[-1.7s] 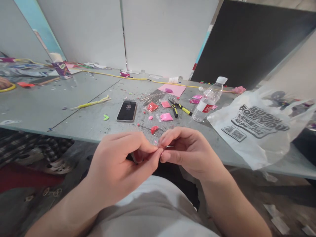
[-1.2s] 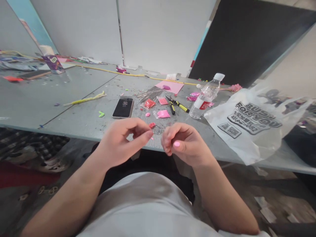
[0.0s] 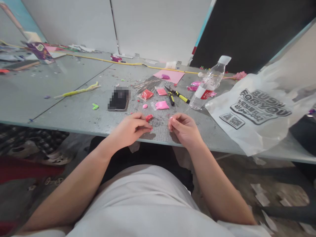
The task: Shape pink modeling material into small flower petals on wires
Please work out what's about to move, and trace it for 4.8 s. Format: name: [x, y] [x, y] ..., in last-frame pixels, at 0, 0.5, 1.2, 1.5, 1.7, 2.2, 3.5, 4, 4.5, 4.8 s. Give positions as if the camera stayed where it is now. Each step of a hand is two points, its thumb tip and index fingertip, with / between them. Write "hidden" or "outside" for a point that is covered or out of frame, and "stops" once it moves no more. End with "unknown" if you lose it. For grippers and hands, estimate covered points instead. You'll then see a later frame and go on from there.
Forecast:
small pink clay flower bud: hidden [151, 137] [151, 154] [150, 153] [151, 155] [151, 157] [152, 156] [151, 153] stops
small pink clay petal: [172, 119] [155, 144] [154, 157] [154, 157] [155, 158] [153, 159] hidden hidden hidden hidden
left hand: [150, 128]/[152, 130] [154, 137]/[152, 139] [156, 154]/[156, 154] [154, 154]/[157, 154] [153, 154]/[156, 156] [152, 157]/[155, 158] [153, 157]/[156, 157] [151, 154]/[155, 155] [153, 154]/[151, 155] [152, 154]/[157, 151]
right hand: [169, 118]/[172, 122] [151, 147]/[152, 142] [152, 162]/[153, 155] [153, 163]/[153, 155] [153, 163]/[153, 154] [153, 165]/[152, 157] [153, 162]/[153, 155] [152, 158]/[153, 153] [149, 158]/[152, 153] [148, 158]/[151, 153]

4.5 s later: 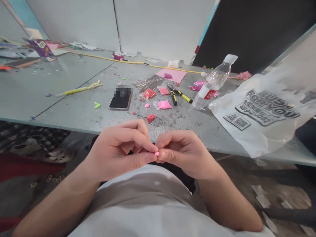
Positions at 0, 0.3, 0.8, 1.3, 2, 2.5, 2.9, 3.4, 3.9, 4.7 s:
small pink clay flower bud: [157, 154] [156, 153] [153, 140] [155, 140] [155, 140] [156, 148] [156, 151] [156, 148] [156, 132] [155, 132]
left hand: [159, 156]/[157, 157] [158, 156]/[163, 153] [156, 144]/[156, 144] [155, 142]/[159, 142] [154, 142]/[158, 140] [155, 148]/[158, 150] [156, 151]/[157, 153] [156, 147]/[157, 148] [151, 130]/[156, 132] [150, 106]/[148, 107]
right hand: [154, 160]/[157, 155] [154, 160]/[156, 155] [160, 142]/[158, 147] [153, 146]/[157, 147] [151, 147]/[158, 150] [150, 150]/[162, 148] [151, 153]/[162, 150] [160, 135]/[163, 142] [165, 120]/[167, 125] [156, 88]/[159, 93]

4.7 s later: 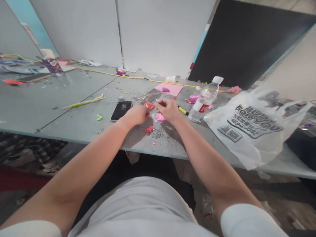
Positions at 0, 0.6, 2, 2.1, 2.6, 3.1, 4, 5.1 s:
left hand: [149, 117]/[147, 118] [155, 109]/[154, 111] [152, 108]/[153, 110] [153, 107]/[154, 107] [155, 109]/[157, 109] [149, 107]/[149, 110] [146, 119]/[148, 118] [155, 111]/[154, 110]
right hand: [154, 102]/[157, 107] [153, 110]/[154, 113] [156, 108]/[158, 106] [154, 110]/[157, 107] [154, 109]/[158, 106] [155, 107]/[158, 106] [154, 107]/[159, 107] [155, 102]/[158, 108]

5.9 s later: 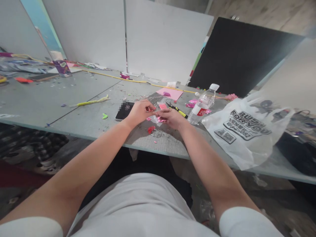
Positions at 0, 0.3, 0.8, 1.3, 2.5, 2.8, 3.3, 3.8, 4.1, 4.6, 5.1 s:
right hand: [156, 113]/[157, 114] [157, 110]/[160, 111] [159, 107]/[161, 108] [156, 111]/[159, 109] [158, 111]/[162, 108] [158, 110]/[162, 106] [159, 111]/[164, 106] [159, 109]/[164, 106] [159, 107]/[163, 106] [159, 105]/[163, 106] [158, 112]/[163, 108]

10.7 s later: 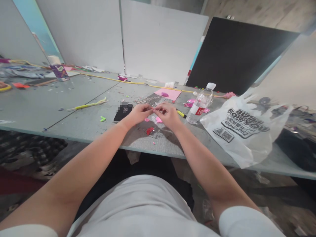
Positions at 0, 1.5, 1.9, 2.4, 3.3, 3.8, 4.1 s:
small pink clay flower bud: [154, 143] [154, 143] [154, 143] [154, 143] [154, 143] [154, 144] [154, 152]
small pink clay petal: [153, 109] [154, 109] [155, 108] [170, 118] [171, 134] [167, 143] [160, 154]
left hand: [155, 111]/[150, 115] [155, 110]/[150, 114] [154, 107]/[148, 113] [154, 108]/[149, 113] [150, 142]/[154, 144] [155, 143]/[156, 144] [156, 152]/[162, 150]
right hand: [153, 110]/[153, 111] [155, 111]/[156, 108] [158, 108]/[156, 107] [165, 118]/[161, 114] [166, 134]/[168, 134] [162, 143]/[165, 142] [155, 156]/[157, 152]

